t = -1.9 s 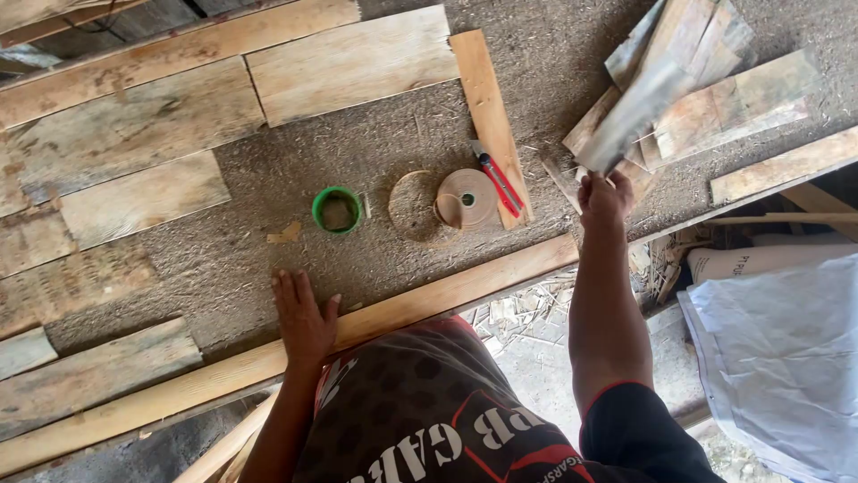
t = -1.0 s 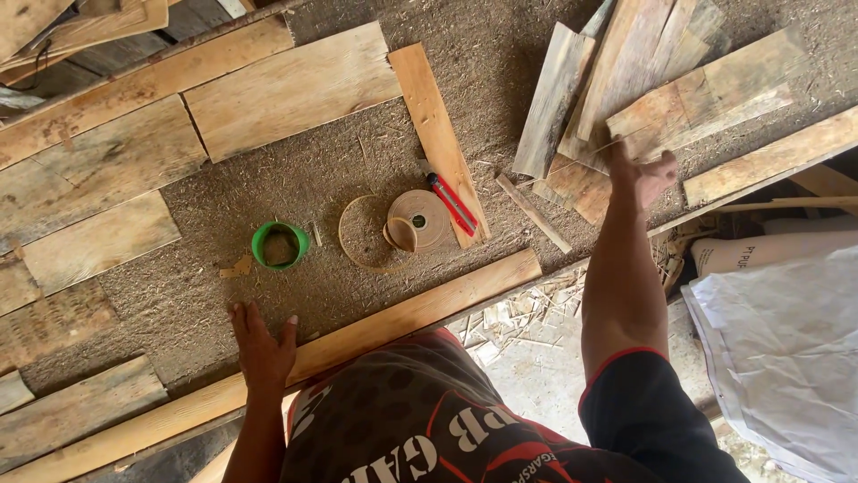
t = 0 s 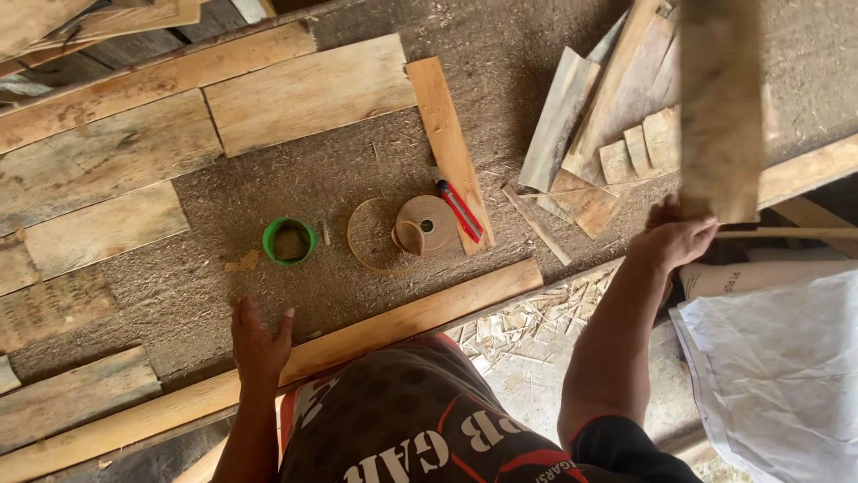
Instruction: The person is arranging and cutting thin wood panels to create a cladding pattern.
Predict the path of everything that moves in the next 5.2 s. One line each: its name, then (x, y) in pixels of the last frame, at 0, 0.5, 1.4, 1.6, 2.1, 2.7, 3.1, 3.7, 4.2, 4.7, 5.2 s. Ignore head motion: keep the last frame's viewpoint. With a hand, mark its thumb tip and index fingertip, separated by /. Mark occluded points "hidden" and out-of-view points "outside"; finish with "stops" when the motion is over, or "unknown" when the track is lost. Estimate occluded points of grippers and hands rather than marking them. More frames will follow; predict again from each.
long stained tan wood panel: (720, 94) (249, 228) outside outside (43, 409) (23, 395) (12, 394) (13, 391) outside (16, 362) (130, 291)
green plastic cup: (288, 241) (288, 241) (288, 241) (288, 241) (288, 241) (288, 241) (288, 241) (288, 241) (288, 241) (270, 237) (306, 292)
small scrap of brown tape: (243, 262) hidden hidden hidden hidden (198, 145) (190, 142) (178, 139) (166, 136) stops
left hand: (291, 312)/(244, 295) (203, 297)/(226, 277) (2, 456)/(9, 430) (35, 448)/(45, 427) (90, 409)/(101, 399) (89, 395)/(102, 385) (92, 396)/(102, 385) (94, 395)/(105, 382) (72, 397)/(78, 386) (92, 359)/(86, 353) (176, 294)/(179, 288)
right hand: (720, 213)/(708, 198) (423, 215)/(408, 221) (251, 262)/(213, 252) (243, 268)/(214, 259) (237, 257)/(228, 253) (192, 144)/(190, 140) (177, 111)/(167, 99) (160, 130)/(144, 109) (209, 180)/(210, 147) (275, 260)/(256, 211) (321, 315)/(306, 269)

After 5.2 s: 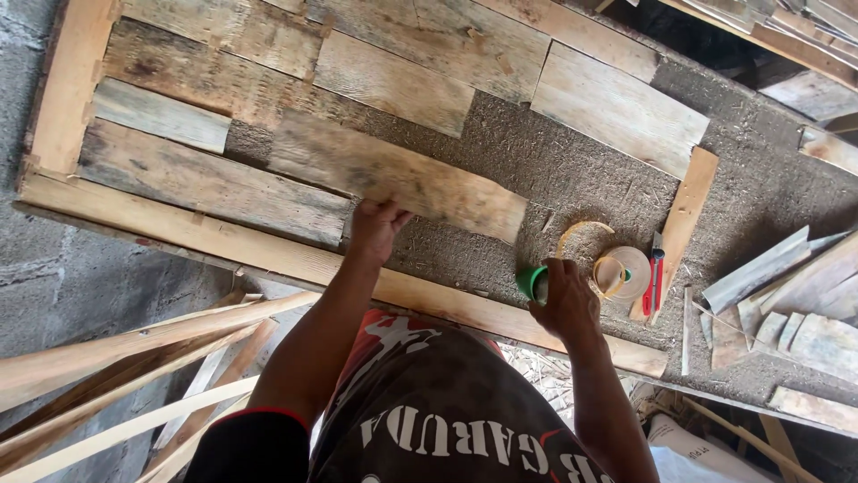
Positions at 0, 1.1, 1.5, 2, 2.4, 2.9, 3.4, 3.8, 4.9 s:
long stained tan wood panel: (397, 176) (476, 177) stops
left hand: (398, 194)/(397, 188) (422, 201)/(422, 196) (332, 156)/(343, 142) (338, 162)/(352, 148) (337, 164)/(360, 150) (337, 171)/(363, 152) (337, 172)/(364, 152) (337, 175)/(364, 151) (344, 158)/(351, 144)
right hand: (530, 307)/(546, 263) (494, 218)/(506, 160) (496, 217)/(502, 159) stops

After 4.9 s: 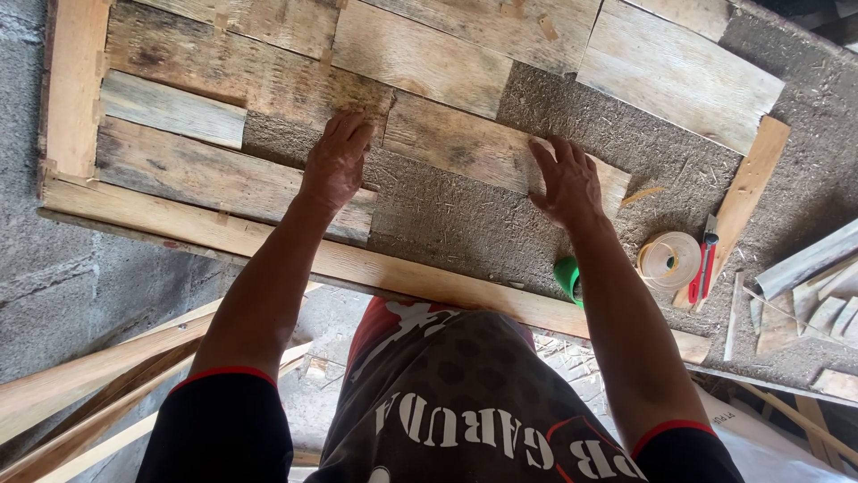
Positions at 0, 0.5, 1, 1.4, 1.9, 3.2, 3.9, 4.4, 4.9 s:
long stained tan wood panel: (505, 156) (506, 153) (514, 155) (516, 155) (519, 156) (524, 163) stops
red utility knife: (702, 262) (702, 262) (702, 262) (702, 262) (702, 262) (702, 262) (702, 262) (702, 268) (732, 285)
left hand: (364, 142)/(372, 127) (358, 151)/(387, 129) (359, 157)/(390, 130) (358, 150)/(389, 133) (360, 153)/(391, 132) (366, 154)/(385, 122) (535, 285)/(543, 241) (529, 268)/(542, 246) (575, 306)/(592, 258)
right hand: (527, 198)/(534, 141) (527, 197)/(533, 140) (530, 202)/(543, 142) (645, 193)/(631, 178) (663, 224)/(661, 224) (691, 297)/(708, 286) (677, 284)/(688, 283) (687, 293)/(693, 290) (699, 305)/(709, 305)

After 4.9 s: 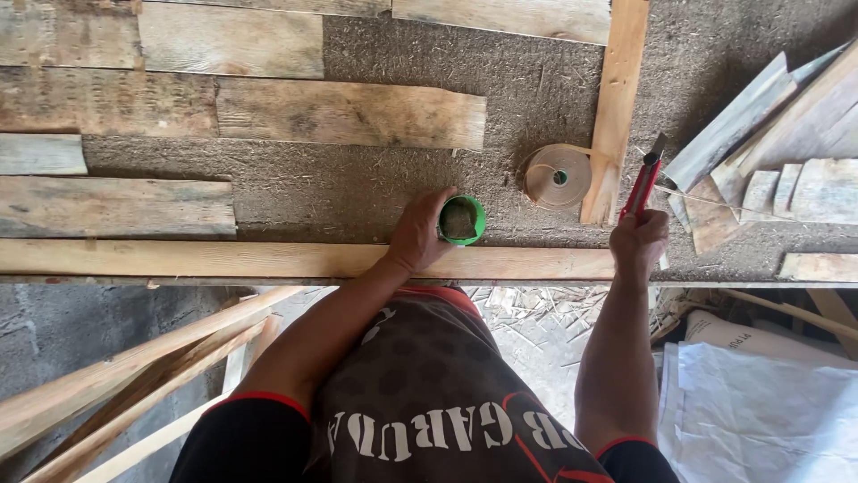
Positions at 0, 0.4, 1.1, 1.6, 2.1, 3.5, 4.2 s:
short grey wood strip: (729, 121) (729, 121) (729, 121) (729, 121) (729, 121) (801, 193) (565, 124)
green plastic cup: (460, 220) (493, 179) (563, 80) stops
red utility knife: (643, 181) (653, 201) (587, 235) (652, 196) (715, 189) (814, 223) (546, 198)
left hand: (462, 245)/(454, 189) (505, 205)/(489, 151) (562, 112)/(548, 49) (398, 134)/(390, 109) (370, 179)/(359, 143) (368, 133)/(381, 112) (365, 140)/(376, 103)
right hand: (632, 217)/(644, 214) (621, 228)/(627, 227) (541, 263)/(553, 251) (624, 222)/(622, 200) (661, 212)/(682, 200) (782, 227)/(777, 214) (533, 231)/(543, 221)

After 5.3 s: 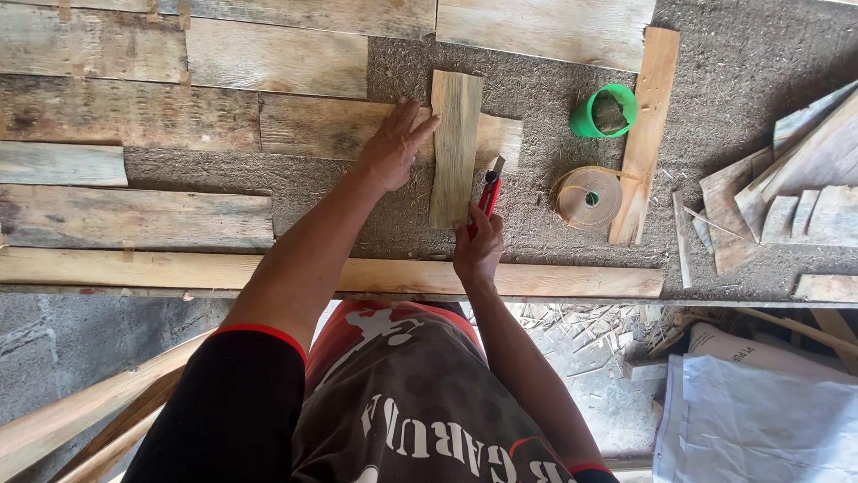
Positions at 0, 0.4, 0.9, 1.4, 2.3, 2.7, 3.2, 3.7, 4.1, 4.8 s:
red utility knife: (487, 196) (486, 192) (488, 191) (488, 191) (488, 190) (488, 190) (488, 191) (501, 164) (487, 139) (480, 151)
left hand: (403, 159)/(437, 114) (396, 161)/(438, 125) (398, 158)/(439, 125) (399, 157)/(438, 124) (458, 170)/(436, 125) (463, 172)/(458, 100) (472, 176)/(467, 104) (455, 169)/(469, 110) (463, 174)/(472, 107) (463, 171)/(468, 107)
right hand: (459, 224)/(473, 204) (459, 223)/(472, 205) (464, 222)/(473, 204) (464, 222)/(474, 204) (464, 223)/(473, 204) (463, 223)/(474, 202) (465, 222)/(474, 205) (499, 190)/(513, 161) (490, 172)/(502, 134) (488, 180)/(487, 144)

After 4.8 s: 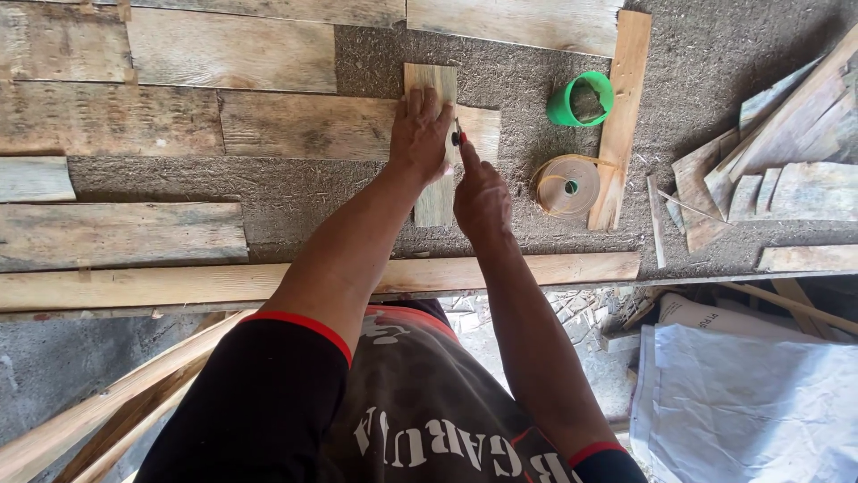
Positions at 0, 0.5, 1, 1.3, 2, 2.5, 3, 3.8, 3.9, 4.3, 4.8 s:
red utility knife: (460, 145) (460, 167) (461, 174) (461, 185) (466, 135) (463, 132) (463, 153) (461, 190) (462, 195) (468, 141) (462, 136)
right hand: (470, 174)/(467, 137) (471, 197)/(469, 168) (470, 203)/(469, 174) (470, 217)/(471, 185) (473, 159)/(475, 127) (474, 158)/(465, 121) (472, 177)/(465, 145) (471, 221)/(467, 189) (473, 226)/(468, 192) (476, 158)/(470, 129) (471, 160)/(466, 127)

